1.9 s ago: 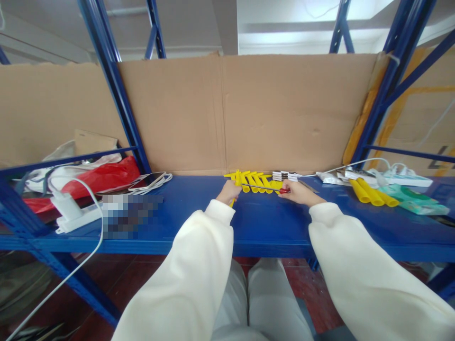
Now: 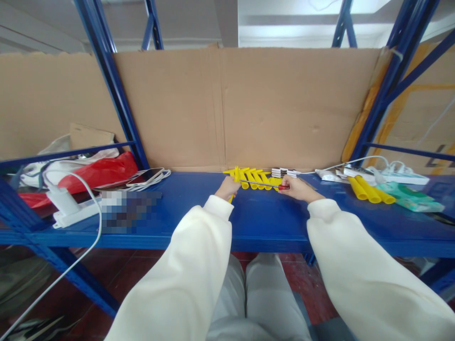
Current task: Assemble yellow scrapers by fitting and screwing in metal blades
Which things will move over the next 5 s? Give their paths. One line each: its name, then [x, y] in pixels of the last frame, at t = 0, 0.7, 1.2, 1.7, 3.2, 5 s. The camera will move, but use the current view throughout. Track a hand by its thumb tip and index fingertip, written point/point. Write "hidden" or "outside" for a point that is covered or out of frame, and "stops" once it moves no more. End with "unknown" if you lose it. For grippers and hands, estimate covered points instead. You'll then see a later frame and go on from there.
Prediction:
yellow plastic scraper: [235, 180] [235, 179] [235, 179] [236, 180] [236, 179] [249, 189]
red-handled screwdriver: [279, 188] [279, 187] [279, 187] [279, 187] [280, 189] [290, 194]
right hand: [278, 191]/[283, 187] [278, 189]/[283, 190] [277, 189]/[282, 191] [277, 191]/[283, 189] [278, 193]/[282, 192] [292, 185]/[287, 184]

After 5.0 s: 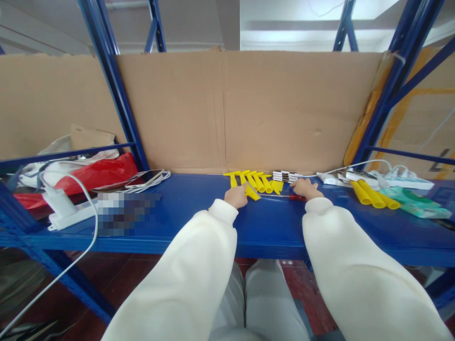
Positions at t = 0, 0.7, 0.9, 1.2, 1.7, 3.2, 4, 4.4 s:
yellow plastic scraper: [250, 191] [253, 189] [253, 188] [254, 190] [255, 188] [250, 178] [247, 190] [247, 192]
thin metal blade: hidden hidden [280, 180] [259, 181] [257, 183] [256, 174] hidden hidden
left hand: [245, 197]/[246, 186] [249, 194]/[249, 181] [249, 193]/[250, 180] [250, 194]/[252, 181] [251, 192]/[257, 183] [249, 187]/[251, 175] [251, 188]/[253, 170] [256, 190]/[250, 172]

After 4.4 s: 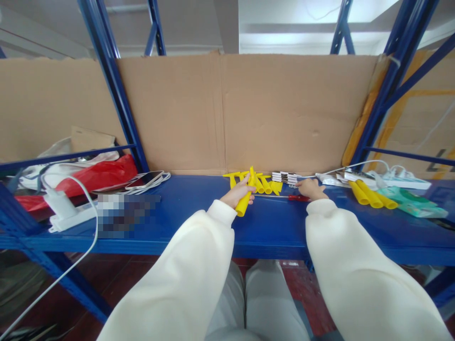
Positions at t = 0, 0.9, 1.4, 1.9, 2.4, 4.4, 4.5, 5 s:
left hand: [255, 190]/[249, 173] [259, 193]/[255, 177] [263, 194]/[258, 177] [262, 197]/[261, 179] [264, 197]/[263, 177] [252, 184]/[243, 169] stops
right hand: [298, 188]/[291, 186] [295, 189]/[292, 191] [271, 176]/[270, 179] [265, 180]/[267, 183] [264, 178]/[267, 173] [284, 195]/[292, 197] [285, 198]/[293, 200] [284, 201]/[291, 196]

